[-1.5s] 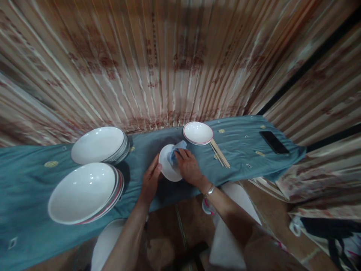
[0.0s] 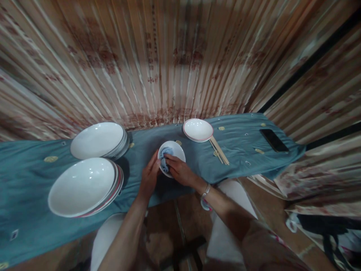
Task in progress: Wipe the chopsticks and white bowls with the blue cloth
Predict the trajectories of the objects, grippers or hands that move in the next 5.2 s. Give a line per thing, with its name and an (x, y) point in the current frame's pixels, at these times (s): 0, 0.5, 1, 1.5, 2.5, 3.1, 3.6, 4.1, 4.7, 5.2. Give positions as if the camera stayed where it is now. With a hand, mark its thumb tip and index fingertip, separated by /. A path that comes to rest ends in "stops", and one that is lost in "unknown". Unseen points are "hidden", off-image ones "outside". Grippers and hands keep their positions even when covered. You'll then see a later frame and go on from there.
blue cloth: (165, 158) (169, 157) (167, 166) (163, 164) (173, 145) (181, 154) (177, 168) (168, 173) (163, 159) (169, 149)
left hand: (160, 160)/(159, 151) (159, 160)/(159, 150) (159, 159)/(159, 151) (158, 159)/(159, 151) (160, 160)/(159, 151) (161, 160)/(159, 151) (160, 160)/(159, 152) (158, 161)/(159, 152) (157, 160)/(161, 154) (170, 169)/(163, 152)
right hand: (170, 168)/(161, 162) (174, 165)/(166, 160) (173, 171)/(166, 174) (166, 168)/(158, 166) (177, 157)/(170, 145) (184, 161)/(178, 155) (182, 175)/(176, 174) (170, 178)/(167, 177) (162, 157)/(162, 159) (168, 146)/(170, 151)

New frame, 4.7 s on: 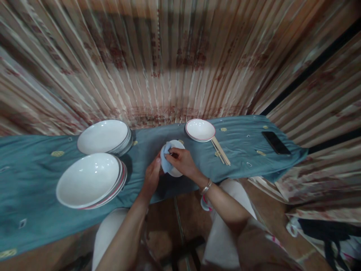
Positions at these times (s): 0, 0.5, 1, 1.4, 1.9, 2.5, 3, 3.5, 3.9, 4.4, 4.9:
blue cloth: (166, 157) (172, 147) (180, 146) (183, 149) (180, 157) (170, 163) (171, 153) (173, 163) (173, 165) (177, 162) (180, 158)
left hand: (160, 157)/(164, 152) (173, 167)/(166, 150) (172, 167)/(165, 150) (172, 166)/(164, 149) (172, 165)/(164, 149) (171, 166)/(164, 149) (172, 166)/(165, 149) (172, 165)/(164, 149) (171, 165)/(163, 150) (171, 170)/(168, 155) (172, 166)/(173, 161)
right hand: (165, 155)/(165, 157) (171, 144)/(172, 149) (181, 142)/(184, 147) (185, 150)/(185, 149) (182, 161)/(180, 163) (174, 168)/(167, 169) (177, 163)/(168, 152) (176, 166)/(171, 166) (172, 181)/(170, 170) (177, 171)/(177, 167) (177, 169)/(181, 164)

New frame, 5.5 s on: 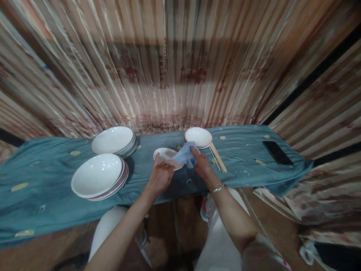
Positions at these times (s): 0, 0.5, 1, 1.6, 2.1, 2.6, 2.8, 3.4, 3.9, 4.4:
small white bowl with red flower print: (168, 158) (170, 161) (163, 163) (163, 161) (163, 163) (161, 163) (162, 163) (163, 161) (167, 161) (164, 163)
blue cloth: (186, 154) (183, 148) (163, 153) (175, 148) (163, 154) (159, 158) (165, 150) (177, 149) (179, 150) (170, 147)
left hand: (173, 170)/(176, 171) (164, 161)/(165, 161) (154, 161)/(159, 162) (153, 162)/(156, 167) (154, 162)/(158, 166) (155, 164)/(158, 162) (154, 161)/(158, 165) (153, 162)/(155, 166) (155, 162)/(160, 161) (154, 164)/(154, 156)
right hand: (191, 147)/(188, 150) (181, 154)/(182, 143) (163, 164)/(158, 152) (176, 150)/(174, 145) (165, 163)/(160, 149) (160, 167)/(154, 155) (168, 158)/(163, 146) (177, 152)/(177, 147) (180, 149)/(176, 145) (173, 153)/(169, 144)

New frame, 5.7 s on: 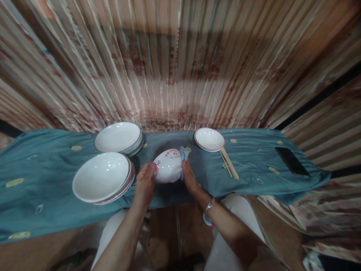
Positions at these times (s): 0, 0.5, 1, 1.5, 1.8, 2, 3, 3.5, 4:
blue cloth: (184, 157) (187, 151) (179, 154) (169, 159) (177, 153) (181, 152) (182, 150) (171, 161) (182, 153)
left hand: (157, 162)/(156, 166) (161, 164)/(164, 165) (162, 167)/(163, 162) (162, 168)/(163, 165) (162, 166)/(162, 167) (161, 165)/(161, 166) (166, 167)/(169, 163) (165, 164)/(168, 162) (163, 162)/(168, 157)
right hand: (183, 161)/(182, 153) (186, 156)/(182, 148) (180, 163)/(176, 149) (170, 169)/(163, 156) (181, 160)/(176, 148) (185, 158)/(180, 149) (186, 158)/(181, 146) (173, 171)/(167, 157) (185, 157)/(181, 147)

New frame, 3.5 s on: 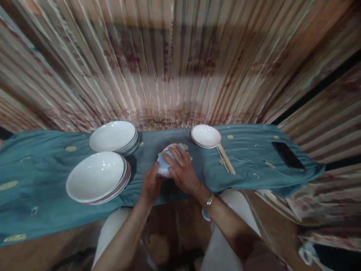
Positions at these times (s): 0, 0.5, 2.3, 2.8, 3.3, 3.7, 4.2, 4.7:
small white bowl with red flower print: (171, 161) (169, 160) (161, 158) stops
blue cloth: (167, 159) (178, 150) (165, 163) (175, 154) (175, 153) (168, 161) (168, 161) (172, 159)
left hand: (160, 162)/(164, 160) (159, 160)/(164, 155) (148, 159)/(157, 151) unknown
right hand: (169, 169)/(163, 155) (180, 154)/(178, 145) (158, 179)/(163, 160) (170, 163)/(176, 147) (172, 163)/(175, 149) (169, 170)/(167, 160) (168, 171)/(166, 162) (170, 166)/(171, 158)

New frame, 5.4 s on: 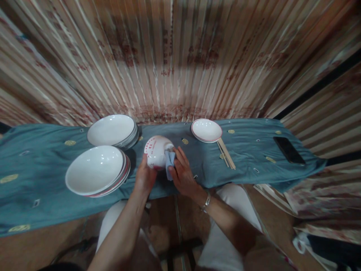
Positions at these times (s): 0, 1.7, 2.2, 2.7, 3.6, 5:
small white bowl with red flower print: (159, 152) hidden hidden hidden (175, 152) (173, 158)
blue cloth: (170, 163) (168, 158) (170, 158) (166, 153) hidden (189, 161)
right hand: (171, 168)/(168, 162) (171, 168)/(171, 151) (176, 163)/(170, 147) (166, 161)/(162, 145) unknown

